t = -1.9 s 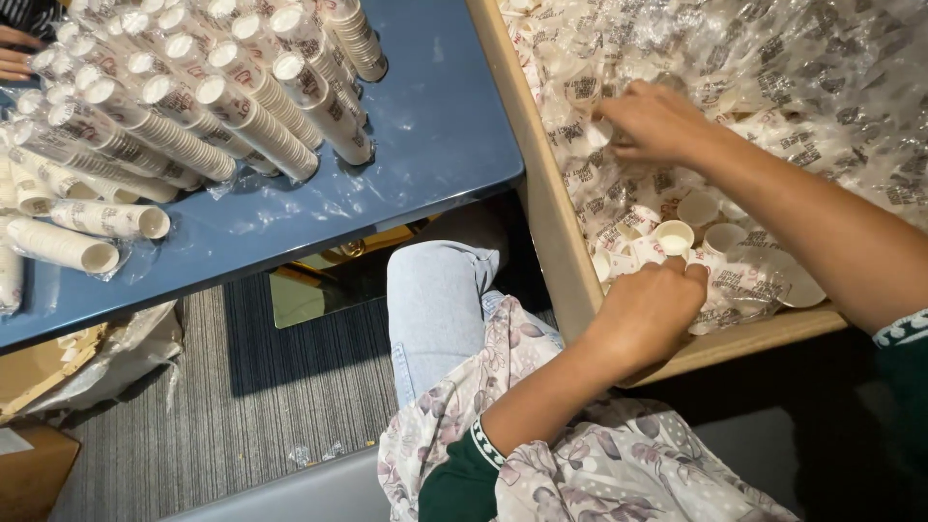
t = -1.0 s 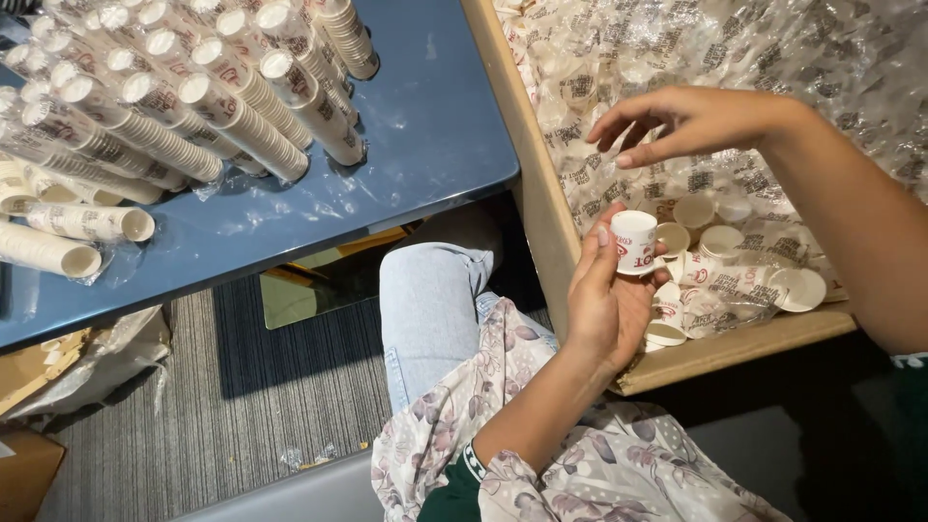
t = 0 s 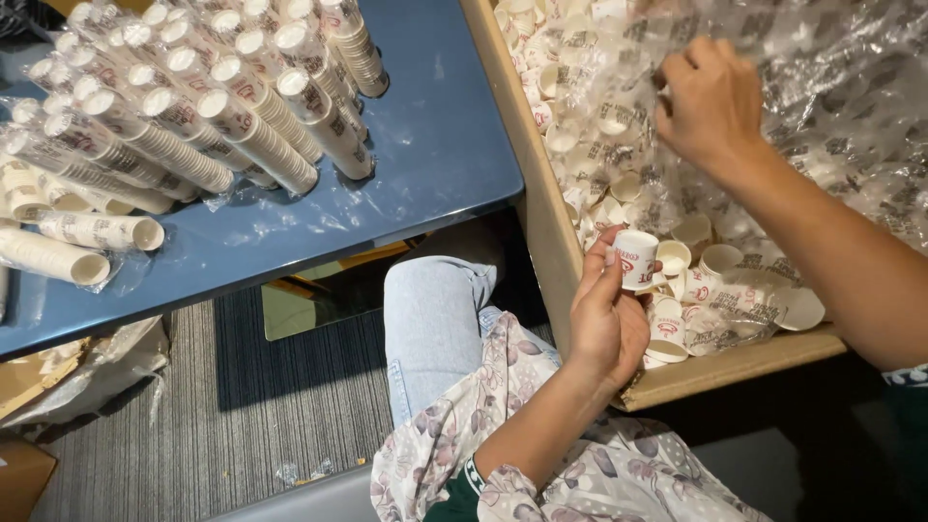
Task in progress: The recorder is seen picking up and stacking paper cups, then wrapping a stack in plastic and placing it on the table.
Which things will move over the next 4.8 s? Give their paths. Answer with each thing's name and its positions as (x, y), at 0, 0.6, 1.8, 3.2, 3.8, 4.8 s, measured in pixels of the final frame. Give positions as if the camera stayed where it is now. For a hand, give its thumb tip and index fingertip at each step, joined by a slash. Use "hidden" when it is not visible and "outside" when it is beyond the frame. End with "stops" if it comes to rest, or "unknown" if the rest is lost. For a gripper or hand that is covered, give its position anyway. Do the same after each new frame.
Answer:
stack of paper cups: (634, 260) (634, 258) (672, 270) (660, 253) (650, 252) (623, 242)
crumpled clear plastic wrap: (660, 94) (681, 117) hidden hidden hidden hidden
white paper cup: hidden hidden hidden (728, 228) (668, 255) hidden
left hand: (614, 258)/(618, 227) (610, 253)/(620, 228) (664, 261)/(662, 238) (669, 256)/(643, 218) (644, 251)/(636, 213) (602, 237)/(589, 205)
right hand: (663, 100)/(677, 87) (588, 180)/(580, 164) (644, 200)/(630, 169) (702, 259)/(682, 212) (694, 282)/(615, 209) (647, 175)/(619, 147)

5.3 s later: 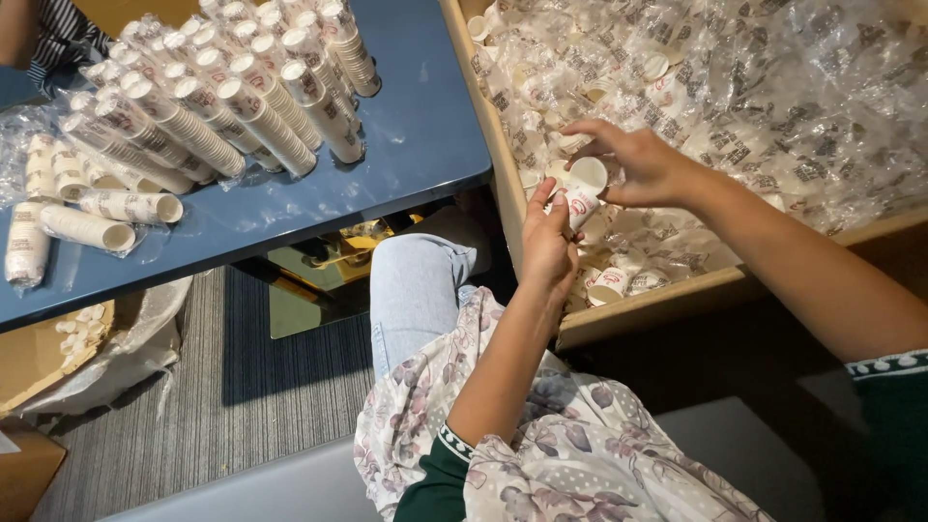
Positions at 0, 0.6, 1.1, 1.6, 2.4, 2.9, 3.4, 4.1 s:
stack of paper cups: (574, 207) (568, 209) (572, 198) (572, 201) (573, 197) (607, 210) (615, 212) (555, 190)
white paper cup: (587, 175) (569, 201) hidden hidden hidden hidden hidden hidden
white paper cup: hidden hidden hidden (595, 152) (581, 183) hidden hidden hidden
white paper cup: hidden hidden hidden hidden (638, 177) (646, 198) hidden hidden
left hand: (559, 196)/(555, 178) (547, 200)/(547, 182) (544, 193)/(555, 182) (544, 192)/(563, 177) (564, 192)/(566, 182) (608, 210)/(602, 195) (621, 214)/(603, 194) (579, 196)/(535, 171)
right hand: (592, 192)/(564, 132) (565, 189)/(534, 181) (596, 225)/(604, 204) (601, 151)/(630, 155) (605, 160)/(593, 155) (624, 102)/(597, 87) (680, 69)/(598, 90) (582, 207)/(566, 183)

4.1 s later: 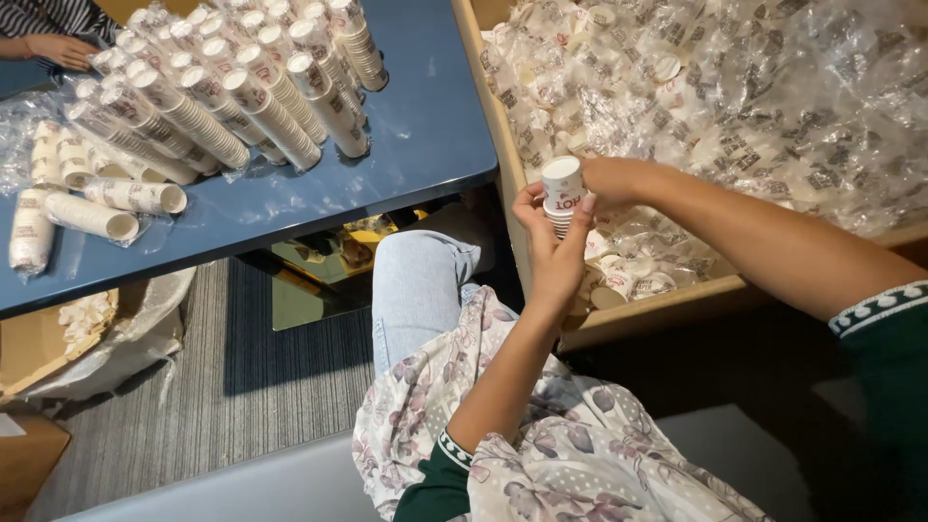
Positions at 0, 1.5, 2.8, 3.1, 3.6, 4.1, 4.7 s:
stack of paper cups: (564, 196) (553, 198) (557, 198) (553, 198) (556, 199) (554, 201) (552, 179)
short stack of paper cups: hidden hidden (587, 153) (586, 164) (575, 127) (576, 139) (547, 150)
left hand: (588, 203)/(545, 176) (553, 203)/(546, 182) stops
right hand: (588, 213)/(573, 188) (571, 161)/(572, 157) (586, 199)/(580, 186) (595, 175)/(573, 151) (587, 148)/(559, 111) (599, 131)/(567, 113) (562, 141)/(525, 160)

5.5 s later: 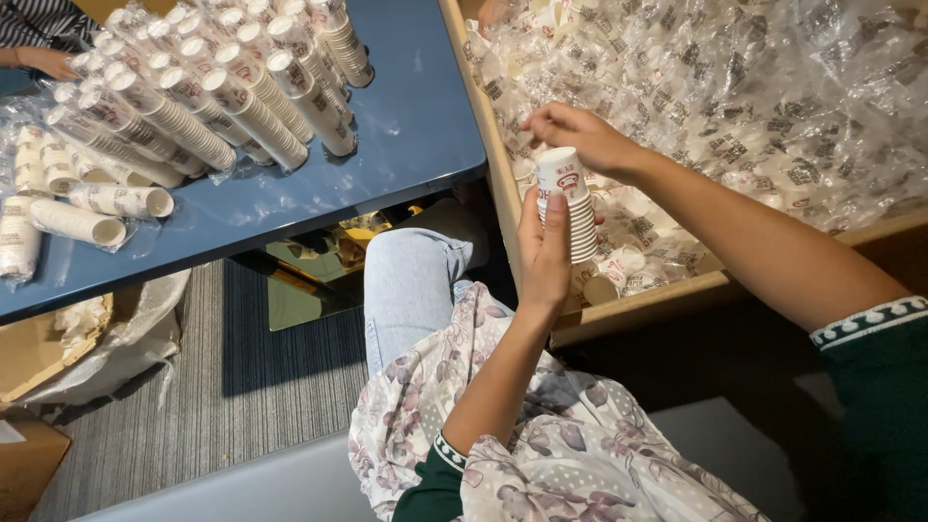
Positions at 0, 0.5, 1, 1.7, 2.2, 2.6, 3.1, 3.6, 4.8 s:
stack of paper cups: (567, 204) (549, 196) (554, 204) (557, 208) (574, 183) (579, 177) (582, 193) (572, 185) (577, 193)
clear plastic sleeve: hidden (565, 136) (564, 73) (570, 58) hidden hidden hidden hidden hidden
white paper cup: hidden hidden hidden (551, 148) (574, 148) hidden hidden hidden hidden
white paper cup: hidden hidden hidden hidden hidden hidden (572, 122) (570, 146) hidden
left hand: (553, 195)/(570, 185) (532, 187)/(535, 171) (543, 192)/(543, 176) (545, 192)/(551, 175) (565, 172)/(555, 150) (561, 164)/(578, 156) (572, 178)/(578, 167) (565, 173)/(574, 161) (571, 174)/(581, 172)
right hand: (543, 114)/(515, 127) (560, 158)/(564, 151) (566, 123)/(566, 76) (550, 152)/(583, 142) (620, 89)/(594, 85) (551, 162)/(545, 149) (577, 121)/(593, 118) (611, 83)/(603, 113) (583, 115)/(604, 110)

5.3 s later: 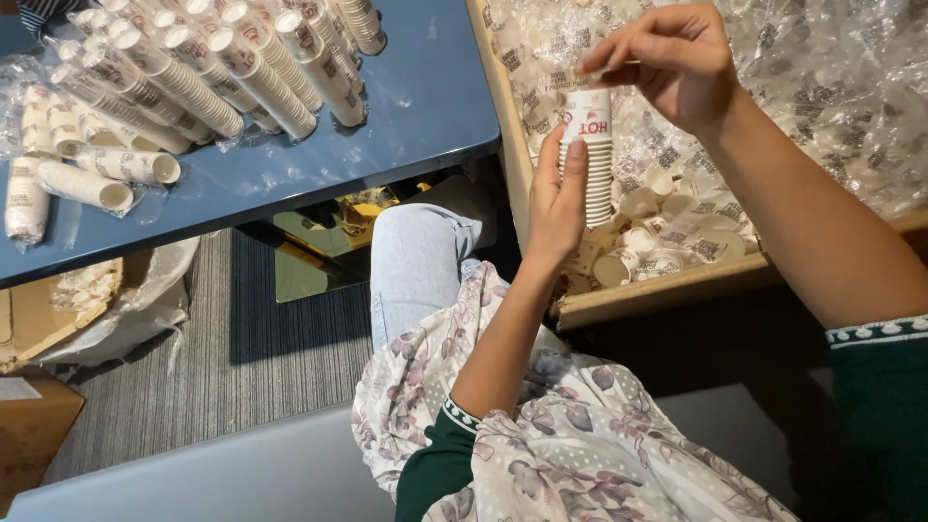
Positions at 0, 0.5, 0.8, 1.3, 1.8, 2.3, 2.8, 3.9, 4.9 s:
stack of paper cups: (589, 157) (578, 160) (585, 164) (591, 163) (606, 172) (604, 169) (618, 165) (633, 151) (615, 166)
white paper cup: hidden hidden hidden (626, 134) (655, 153) hidden hidden hidden hidden
left hand: (578, 146)/(576, 122) (557, 148)/(569, 127) (567, 153)/(579, 131) (574, 152)/(588, 129) (594, 153)/(600, 135) (589, 154)/(597, 134) (605, 150)/(615, 132) (632, 149)/(615, 104) (611, 163)/(594, 123)
right hand: (633, 51)/(621, 71) (576, 215)/(571, 217) (576, 212)/(575, 214) (615, 131)/(601, 137) (651, 62)/(630, 76) (581, 188)/(582, 191) (576, 165)/(565, 161) (595, 104)/(582, 83) (664, 45)/(586, 62)

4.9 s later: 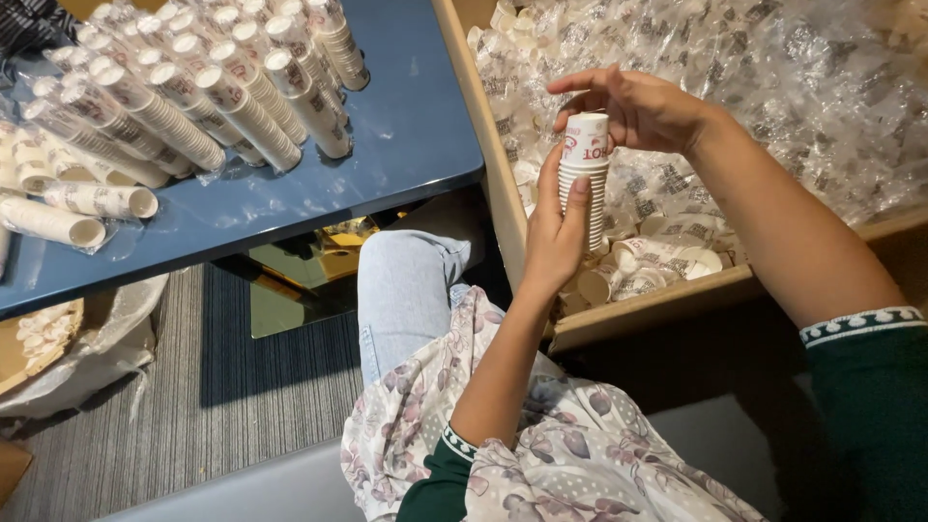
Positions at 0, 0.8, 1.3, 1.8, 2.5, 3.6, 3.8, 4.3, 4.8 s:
stack of paper cups: (584, 180) (601, 163) (585, 198) (578, 177) (572, 188) (563, 177) (571, 180) (577, 179) (567, 179)
white paper cup: hidden hidden hidden hidden (582, 131) (561, 130) hidden hidden hidden
left hand: (581, 177)/(564, 142) (595, 163)/(586, 127) (583, 174)/(571, 141) (569, 177)/(560, 136) (566, 179)/(557, 145) (559, 179)/(541, 143) stops
right hand: (621, 73)/(554, 87) (543, 178)/(538, 179) (610, 118)/(589, 105) (551, 206)/(550, 216) (580, 135)/(562, 121) (552, 202)/(541, 186) (547, 217)/(534, 202) (554, 215)/(542, 203) (561, 202)/(550, 196)

